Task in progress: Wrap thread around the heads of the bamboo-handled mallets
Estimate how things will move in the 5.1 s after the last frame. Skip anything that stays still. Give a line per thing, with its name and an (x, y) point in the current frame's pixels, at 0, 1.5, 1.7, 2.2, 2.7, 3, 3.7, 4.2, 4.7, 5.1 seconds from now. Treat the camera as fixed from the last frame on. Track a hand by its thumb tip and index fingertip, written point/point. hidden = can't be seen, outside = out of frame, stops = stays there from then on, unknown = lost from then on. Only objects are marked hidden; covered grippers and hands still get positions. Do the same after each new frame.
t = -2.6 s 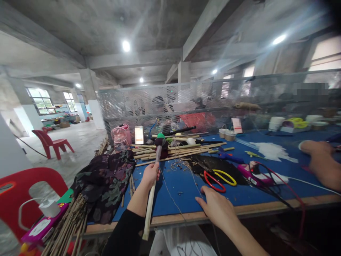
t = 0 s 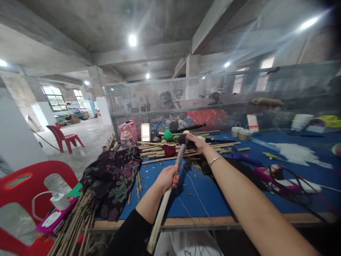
bamboo-handled mallet with dark and green head: (169, 189) (163, 185) (162, 185) (162, 184) (162, 183) (168, 183) (181, 186) (174, 186) stops
thin grey thread: (183, 203) (183, 202) (182, 202) (183, 202) (190, 204) (191, 202) (194, 204) stops
left hand: (180, 164)/(180, 171) (167, 158)/(168, 164) (167, 157)/(168, 164) (165, 159)/(166, 166) (170, 158)/(167, 165) (172, 159)/(173, 165) (180, 168)/(180, 172) (179, 166)/(174, 170) unknown

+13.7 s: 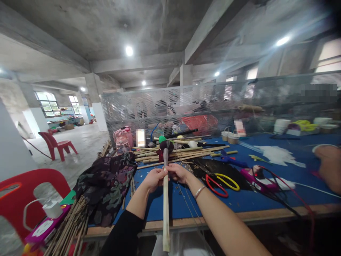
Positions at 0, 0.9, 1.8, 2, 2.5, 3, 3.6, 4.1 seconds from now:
bamboo-handled mallet with dark and green head: (166, 192) (165, 193) (167, 193) (170, 193) (156, 190) stops
left hand: (169, 171)/(166, 176) (170, 173)/(165, 177) (170, 173)/(164, 177) (170, 173)/(166, 178) (164, 168)/(163, 172) (161, 168)/(163, 171) stops

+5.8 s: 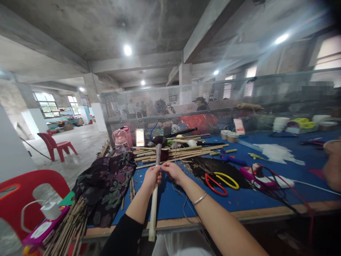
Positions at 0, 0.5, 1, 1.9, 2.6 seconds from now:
bamboo-handled mallet with dark and green head: (156, 186) (158, 186) (173, 184) (169, 189) (168, 189)
thin grey thread: (185, 203) (185, 201) (190, 198) (186, 202) (183, 200)
left hand: (163, 165)/(160, 169) (165, 166)/(163, 168) (173, 167)/(167, 171) (171, 173)/(166, 176) (172, 173)/(167, 176)
right hand: (160, 167)/(162, 169) (163, 164)/(162, 167) (165, 163)/(170, 165) (166, 166)/(168, 169) (166, 167)/(169, 169)

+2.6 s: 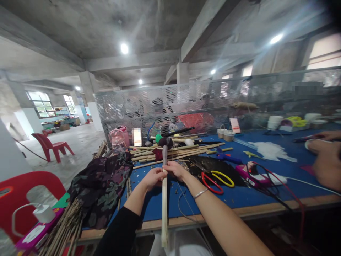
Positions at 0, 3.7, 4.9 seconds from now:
bamboo-handled mallet with dark and green head: (165, 188) (148, 188) (147, 187)
thin grey thread: (180, 200) (163, 190) (161, 195)
left hand: (168, 173)/(164, 176) (150, 161)/(152, 168) (151, 163)/(153, 170)
right hand: (162, 166)/(166, 169) (171, 145)/(173, 146) (201, 190)/(195, 190)

